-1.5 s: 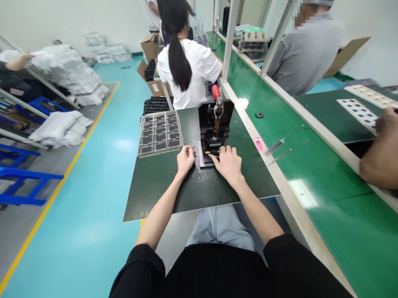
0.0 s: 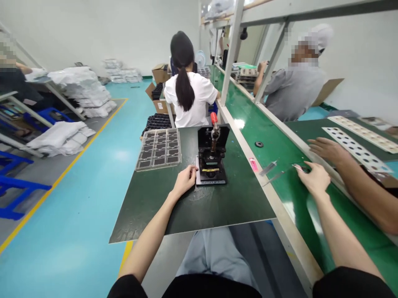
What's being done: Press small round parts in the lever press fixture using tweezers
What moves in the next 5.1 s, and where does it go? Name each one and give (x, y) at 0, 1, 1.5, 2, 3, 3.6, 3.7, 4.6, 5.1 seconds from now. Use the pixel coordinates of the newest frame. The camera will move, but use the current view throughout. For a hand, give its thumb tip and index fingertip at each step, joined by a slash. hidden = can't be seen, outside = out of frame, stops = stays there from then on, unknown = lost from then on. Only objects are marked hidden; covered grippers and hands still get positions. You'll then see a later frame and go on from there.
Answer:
black round part: (305, 169) (307, 209) stops
black round part: (259, 144) (312, 195) (217, 207) (213, 204) stops
thin metal tweezers: (299, 168) (328, 206) (226, 201) (262, 194) (223, 168) (226, 167) (226, 166) (231, 193) (221, 197)
left hand: (194, 171)/(197, 171) (194, 176)/(196, 177) (220, 218)/(220, 197) (219, 211)/(215, 194) (217, 214)/(216, 198) (219, 215)/(213, 194) (220, 214)/(213, 195) (220, 213)/(210, 191) (217, 213)/(210, 190)
right hand: (295, 163)/(298, 164) (315, 202)/(319, 216) (219, 203)/(227, 217) (264, 191)/(255, 190) (220, 168)/(216, 171) (214, 168)/(214, 173) (214, 168)/(214, 172) (218, 198)/(218, 203) (215, 199)/(213, 202)

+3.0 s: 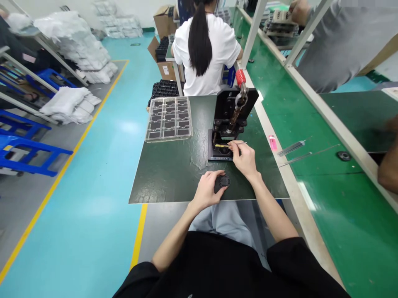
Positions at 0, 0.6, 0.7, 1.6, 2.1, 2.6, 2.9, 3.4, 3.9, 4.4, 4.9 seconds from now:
thin metal tweezers: (236, 144) (238, 143) (239, 142) (241, 170) (229, 172) (257, 172) (244, 178) (245, 178) (244, 144) (249, 164) (241, 167)
left hand: (224, 187)/(225, 173) (226, 188)/(221, 169) (227, 188)/(222, 170) (227, 187)/(219, 166) (224, 186)/(219, 165) (227, 186)/(220, 170) (224, 180)/(218, 166) (235, 188)/(239, 195) (226, 185)/(222, 166) (225, 186)/(224, 168) (225, 185)/(223, 170)
right hand: (233, 143)/(227, 147) (225, 144)/(225, 148) (225, 143)/(224, 148) (227, 173)/(227, 177) (224, 174)/(221, 176) (239, 168)/(233, 170) (254, 175)/(242, 162) (249, 181)/(257, 161) (234, 142)/(229, 146) (239, 165)/(236, 170) (232, 169)/(229, 173)

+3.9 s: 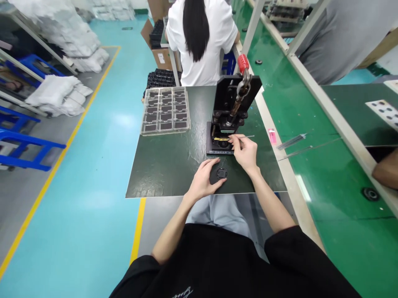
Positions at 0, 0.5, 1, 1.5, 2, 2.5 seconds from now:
black round part: (221, 173) (221, 173) (222, 173) (222, 173) (220, 174) (220, 162)
thin metal tweezers: (243, 137) (248, 158) (239, 161) (235, 164) (228, 164) (261, 166)
left hand: (224, 179)/(220, 160) (223, 179)/(222, 162) (223, 179)/(221, 164) (223, 179)/(221, 164) (222, 179)/(221, 167) (222, 166)/(215, 151)
right hand: (233, 136)/(228, 139) (237, 159)/(234, 163) (230, 163)/(227, 167) (228, 165)/(225, 170) (223, 166)/(222, 174) (260, 166)/(252, 162)

